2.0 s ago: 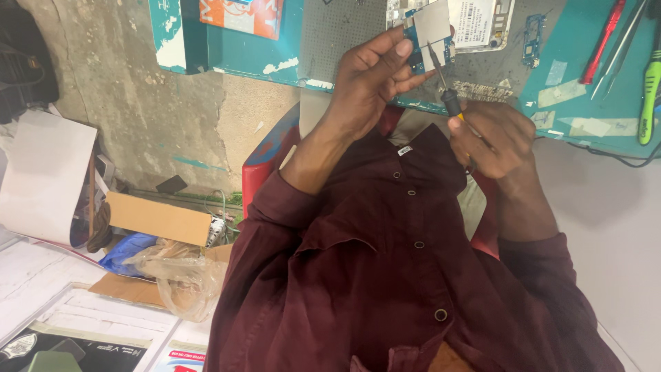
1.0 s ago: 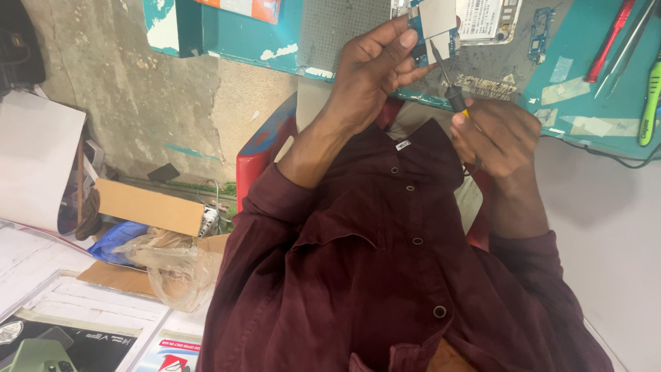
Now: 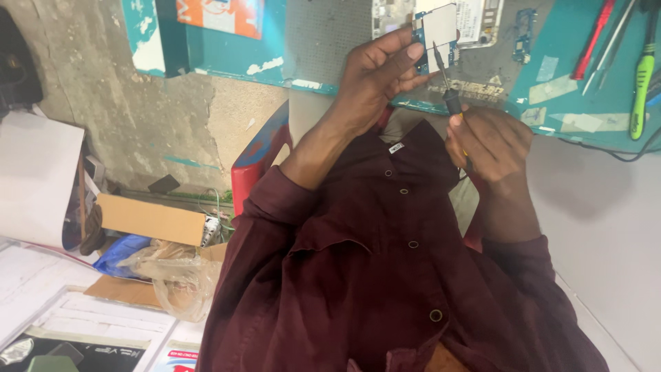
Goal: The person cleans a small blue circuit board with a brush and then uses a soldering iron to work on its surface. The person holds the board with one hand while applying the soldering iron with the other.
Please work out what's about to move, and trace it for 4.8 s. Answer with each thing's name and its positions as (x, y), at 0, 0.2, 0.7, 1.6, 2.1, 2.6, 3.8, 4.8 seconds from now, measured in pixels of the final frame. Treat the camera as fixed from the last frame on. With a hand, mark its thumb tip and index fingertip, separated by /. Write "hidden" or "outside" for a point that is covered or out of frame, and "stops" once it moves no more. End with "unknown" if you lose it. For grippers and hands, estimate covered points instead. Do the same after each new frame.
small blue circuit board with metal shields: (436, 37) (451, 36) (453, 36) (452, 40) outside hidden hidden hidden
yellow and black soldering iron: (453, 105) (467, 105) (472, 101) (470, 103) outside outside outside outside
left hand: (414, 51)/(434, 32) (430, 50)/(447, 32) (430, 52)/(445, 31) (428, 55)/(443, 36) outside unknown
right hand: (451, 121)/(454, 120) (463, 120)/(467, 118) (471, 117)/(474, 114) (470, 120)/(473, 119) (522, 24)/(527, 14) outside outside outside

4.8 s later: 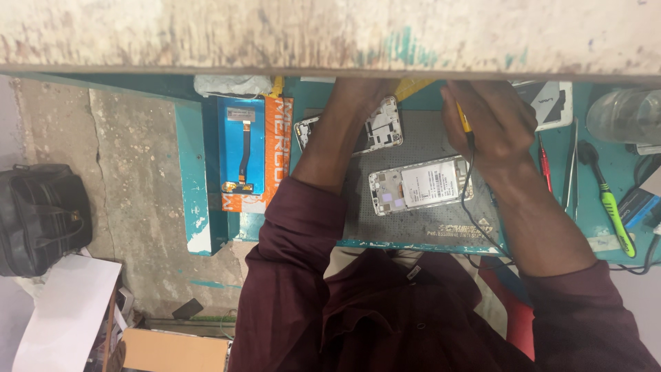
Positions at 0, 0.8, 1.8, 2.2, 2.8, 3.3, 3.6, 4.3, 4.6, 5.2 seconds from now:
yellow and black soldering iron: (461, 112) (458, 111) (449, 65) (451, 70) stops
left hand: (401, 54)/(398, 42) (399, 49)/(401, 51) (400, 14)/(398, 23) (397, 16)/(400, 20) (402, 11)/(393, 31) (402, 4)/(412, 7) (403, 2)/(411, 1) (405, 4)/outside (405, 4)/outside (406, 7)/(411, 2)
right hand: (451, 86)/(454, 82) (450, 86)/(452, 79) (449, 90)/(452, 80) (453, 97)/(454, 89) (452, 97)/(452, 87) stops

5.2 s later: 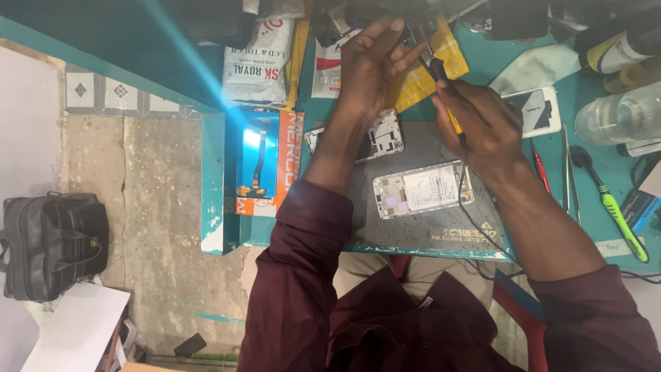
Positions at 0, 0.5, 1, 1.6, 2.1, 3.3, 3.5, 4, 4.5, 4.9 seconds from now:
small blue circuit board with metal shields: (416, 27) (417, 26) (418, 26) (425, 34) (396, 74) (425, 124) (426, 124) (419, 118) (423, 140) (439, 138)
yellow and black soldering iron: (439, 73) (439, 74) (440, 75) (447, 82) (436, 146) (448, 189) (448, 187) (459, 201) (463, 209) (460, 199)
left hand: (399, 27)/(403, 24) (399, 27)/(402, 21) (400, 30)/(404, 24) (403, 27)/(413, 29) (375, 75)/(388, 65) (398, 120)/(414, 112) (400, 121)/(415, 113) (397, 119)/(407, 115) (407, 145)/(422, 133) (419, 148)/(435, 135)
right hand: (438, 97)/(441, 87) (440, 99)/(442, 88) (440, 100)/(444, 88) (447, 106)/(452, 94) (440, 164)/(441, 156) (449, 205)/(451, 192) (453, 201)/(455, 193) (463, 213)/(467, 211) (464, 222)/(468, 224) (460, 212)/(463, 214)

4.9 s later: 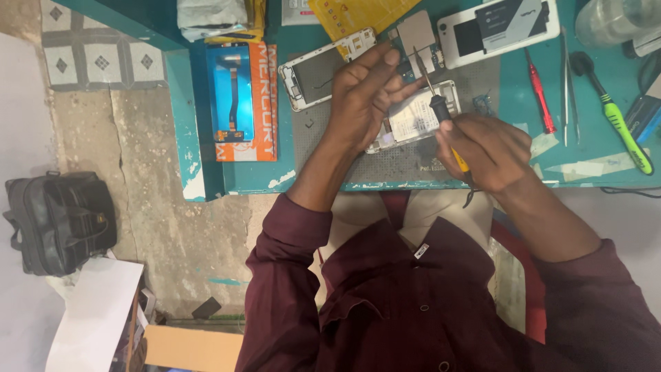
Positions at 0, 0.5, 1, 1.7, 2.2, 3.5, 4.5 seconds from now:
small blue circuit board with metal shields: (417, 45) (412, 49) (411, 50) (412, 50) (412, 49) (402, 54) (409, 55)
left hand: (395, 58)/(414, 45) (389, 62)/(409, 49) (389, 64)/(408, 42) (391, 67)/(409, 44) (391, 67)/(408, 44) (405, 72)/(404, 50) (403, 72)/(410, 56)

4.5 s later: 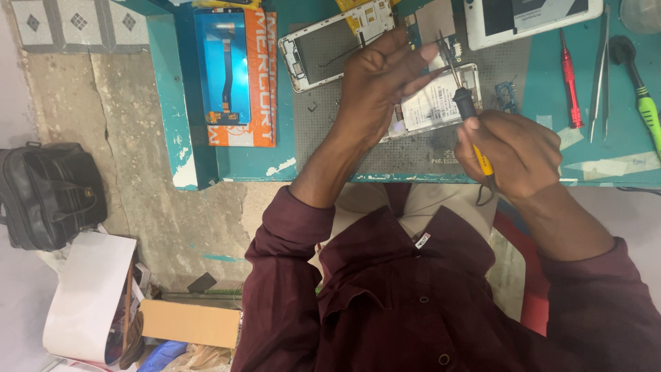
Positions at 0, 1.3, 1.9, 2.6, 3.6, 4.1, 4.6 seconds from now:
left hand: (425, 55)/(433, 35) (408, 46)/(429, 31) stops

